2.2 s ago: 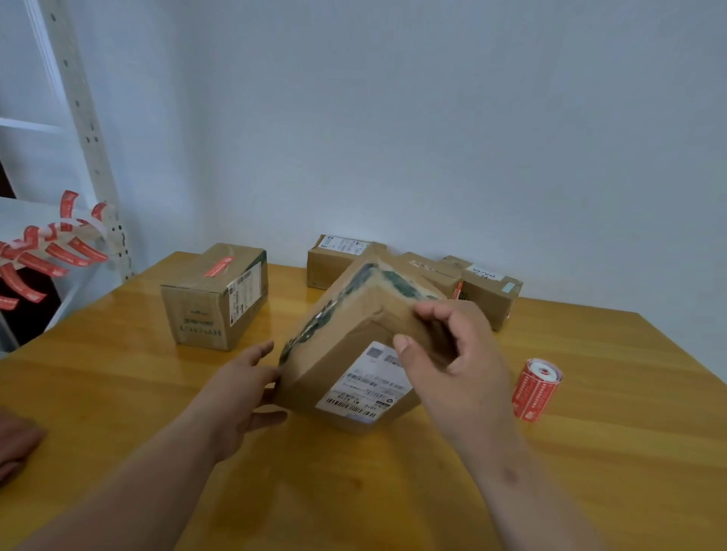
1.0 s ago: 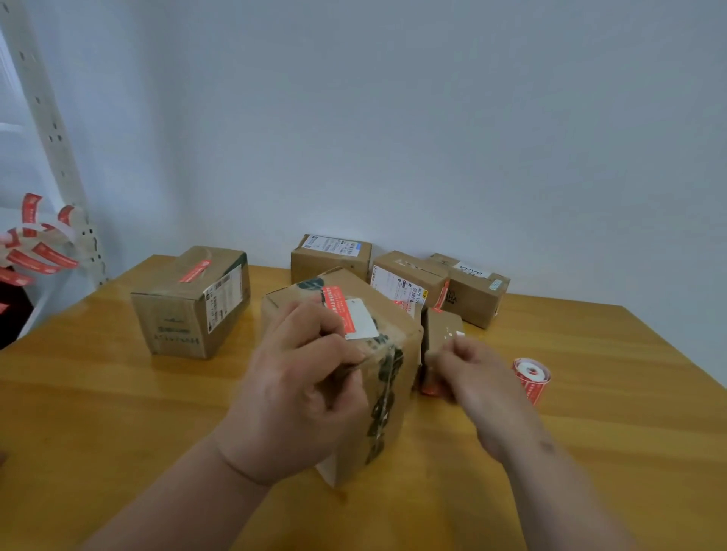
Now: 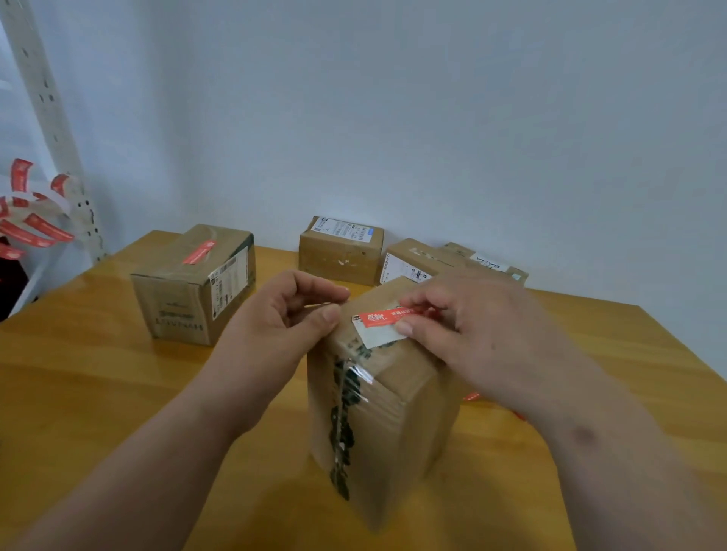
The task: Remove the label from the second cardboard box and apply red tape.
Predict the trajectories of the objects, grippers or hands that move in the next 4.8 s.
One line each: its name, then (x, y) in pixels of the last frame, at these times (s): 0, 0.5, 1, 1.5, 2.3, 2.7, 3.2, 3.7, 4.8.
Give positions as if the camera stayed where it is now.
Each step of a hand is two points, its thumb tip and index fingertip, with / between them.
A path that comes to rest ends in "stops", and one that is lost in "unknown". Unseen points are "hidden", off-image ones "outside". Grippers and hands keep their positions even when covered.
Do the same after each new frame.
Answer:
large cardboard box with green-patterned tape: (386, 398) (390, 409) (388, 409) (394, 404) (404, 401) (402, 402) (403, 406) (408, 404) (401, 419)
red fragile sticker: (392, 316) (382, 320) (372, 324) (404, 306) (445, 270) (494, 267) (490, 269) (506, 281) (473, 309)
left hand: (334, 309)/(343, 291) (349, 303)/(361, 313) (352, 304)/(364, 315) (351, 303)/(363, 314) (354, 301)/(363, 312) (413, 298)/(363, 318) (434, 380)/(358, 312) (399, 481)/(306, 288) (452, 345)/(439, 300)
right hand: (395, 313)/(390, 304) (382, 306)/(385, 330) (370, 304)/(387, 326) (408, 289)/(415, 311) (462, 249)/(460, 252) (503, 254)/(498, 251) (503, 270)/(505, 265) (514, 293)/(515, 283) (486, 301)/(477, 315)

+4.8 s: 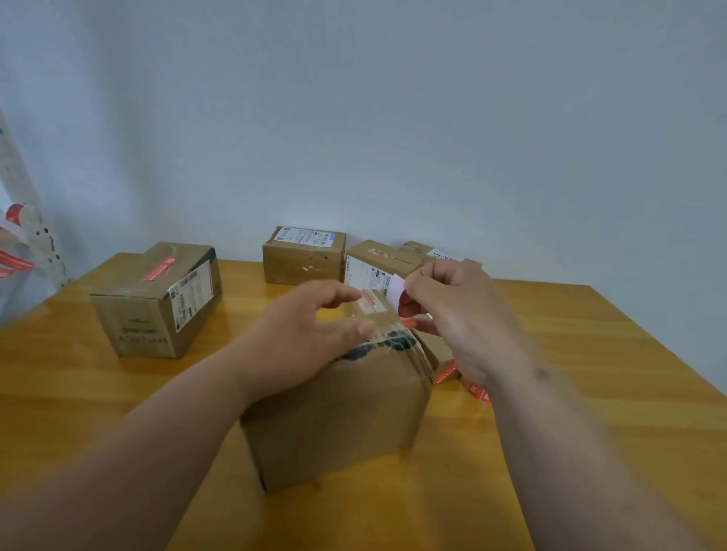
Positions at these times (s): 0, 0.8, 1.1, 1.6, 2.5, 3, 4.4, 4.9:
red fragile sticker: (399, 294) (345, 316) (334, 310) (338, 309) (333, 347) (332, 350) hidden (332, 352)
left hand: (379, 327)/(372, 290) (317, 294)/(324, 307) (307, 293)/(313, 302) (306, 299)/(308, 309) (311, 340)/(296, 355) (313, 344)/(293, 347) (329, 343)/(297, 338) (308, 340)/(295, 330)
right hand: (410, 286)/(402, 300) (355, 285)/(360, 282) (346, 298)/(351, 309) (363, 295)/(352, 300) (349, 325)/(340, 320) (344, 329)/(345, 318) (328, 343)/(352, 313) (356, 326)/(361, 312)

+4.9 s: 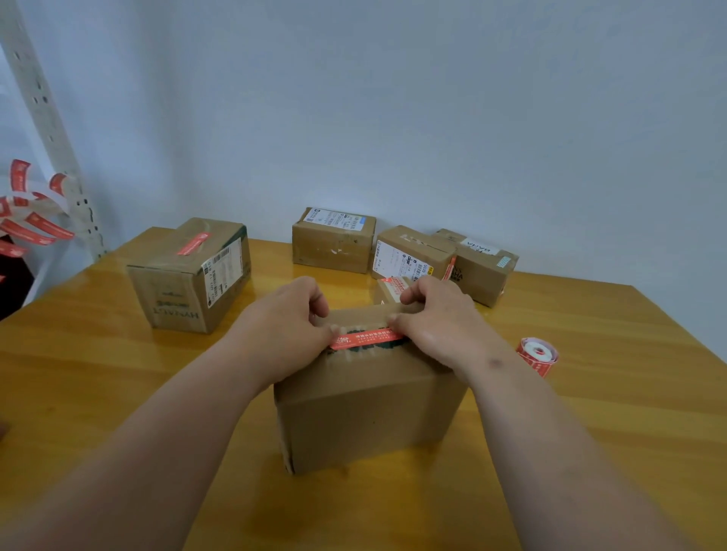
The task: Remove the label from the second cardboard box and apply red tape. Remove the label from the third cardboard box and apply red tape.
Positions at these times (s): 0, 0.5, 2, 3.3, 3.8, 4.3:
large cardboard box with green-patterned tape: (369, 386) (368, 384) (247, 290) stops
small narrow cardboard box with white tape: (391, 291) (391, 291) (379, 332) (383, 371) (387, 370) (385, 364)
red fragile sticker: (366, 337) (363, 335) (252, 248) stops
red fragile sticker: hidden hidden hidden (421, 348) (428, 337) (435, 325)
left hand: (343, 323)/(331, 312) (335, 343)/(332, 313) (350, 331)/(340, 276) (369, 413)/(370, 324) (383, 402)/(376, 318) (389, 401)/(368, 315)
right hand: (392, 312)/(398, 299) (407, 320)/(409, 295) (391, 357)/(399, 330) (399, 360)/(420, 351) (424, 336)/(430, 354) (455, 317)/(447, 334)

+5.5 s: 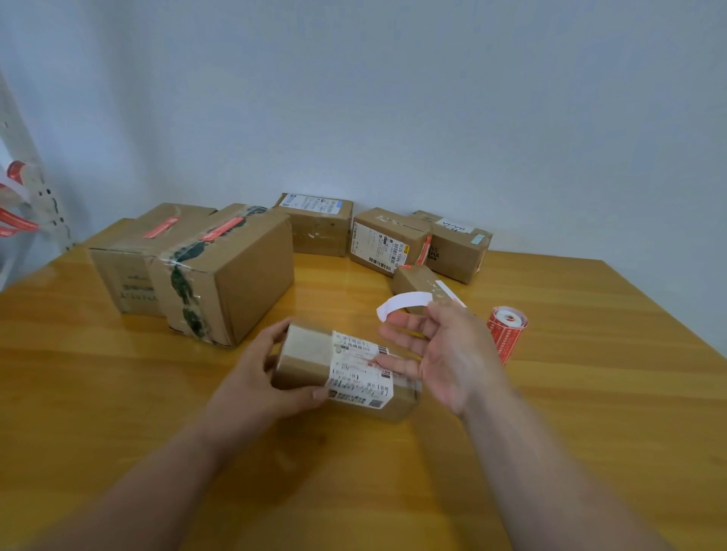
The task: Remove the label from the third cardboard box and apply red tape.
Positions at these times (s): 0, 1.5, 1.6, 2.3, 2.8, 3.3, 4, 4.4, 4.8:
small narrow cardboard box with white tape: (346, 370) (344, 392) (344, 392) (344, 392) (344, 392) (345, 393) (345, 396) stops
red fragile sticker: (404, 301) (344, 339) (345, 347) (351, 373) (348, 377) stops
left hand: (332, 404)/(302, 318) (323, 324)/(318, 348) (322, 328)/(309, 357) (326, 353)/(315, 373) (325, 357)/(315, 376) (323, 373)/(322, 364) (355, 389)/(320, 368) (320, 366)/(318, 371) (336, 388)/(316, 372)
right hand: (425, 309)/(408, 302) (362, 326)/(366, 323) (360, 332)/(364, 328) (365, 359)/(363, 344) (359, 366)/(358, 350) (374, 375)/(370, 368) (359, 394)/(363, 375) (375, 379)/(367, 374) (360, 398)/(361, 373)

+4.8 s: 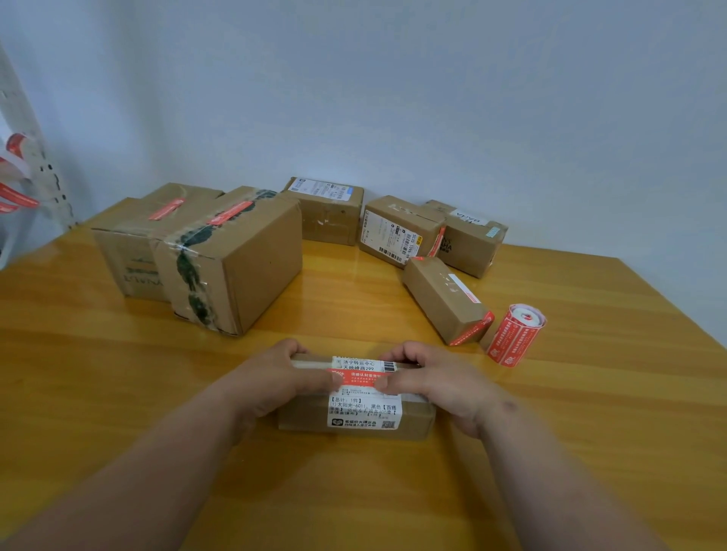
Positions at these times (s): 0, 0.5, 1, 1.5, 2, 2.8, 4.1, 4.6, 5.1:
small narrow cardboard box with white tape: (357, 396) (367, 380) (361, 318) (371, 347) (367, 375) (374, 331) (387, 382) stops
red fragile sticker: (359, 377) (367, 376) (359, 354) (378, 379) (378, 394) hidden hidden hidden hidden
red fragile sticker: hidden hidden (387, 298) (380, 305) (370, 300) (404, 265) (423, 301) (405, 310) (387, 319)
left hand: (347, 384)/(326, 365) (326, 374)/(321, 345) (360, 362)/(353, 309) (393, 351)/(381, 289) (390, 346)/(385, 307) (379, 364)/(383, 296) (301, 381)/(348, 338) (382, 287)/(391, 320) (363, 321)/(370, 328)
right hand: (371, 394)/(372, 368) (389, 384)/(403, 342) (381, 347)/(417, 243) (379, 338)/(392, 264) (382, 305)/(372, 309) (424, 236)/(420, 251) (447, 273)/(440, 288) (389, 303)/(390, 317) (407, 304)/(413, 290)

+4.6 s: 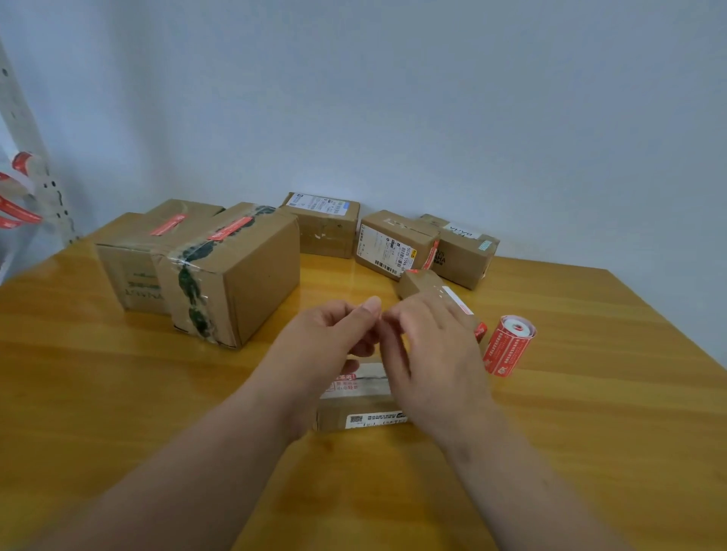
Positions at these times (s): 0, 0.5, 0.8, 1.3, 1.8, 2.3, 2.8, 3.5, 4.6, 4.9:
small narrow cardboard box with white tape: (375, 394) (375, 394) (375, 394) (375, 394) (375, 394) (380, 391) (378, 392) (378, 393) (378, 388) (318, 343)
red fragile sticker: (400, 322) (383, 331) (383, 341) (381, 370) (380, 371) (379, 375) (377, 375) (373, 376) (374, 375) (311, 332)
left hand: (377, 300)/(386, 332) (359, 333)/(366, 340) (353, 345)/(362, 340) (354, 357)/(357, 338) (356, 359)/(358, 340) (353, 370)/(344, 333) (385, 377)/(349, 359) (355, 355)/(346, 350) (374, 391)/(354, 349) (328, 347)/(292, 319)
right hand: (384, 315)/(385, 329) (401, 316)/(407, 302) (411, 326)/(411, 321) (404, 355)/(401, 346) (401, 357)/(397, 349) (406, 360)/(402, 340) (377, 371)/(396, 347) (381, 354)/(396, 356) (404, 376)/(393, 346) (379, 365)/(382, 317)

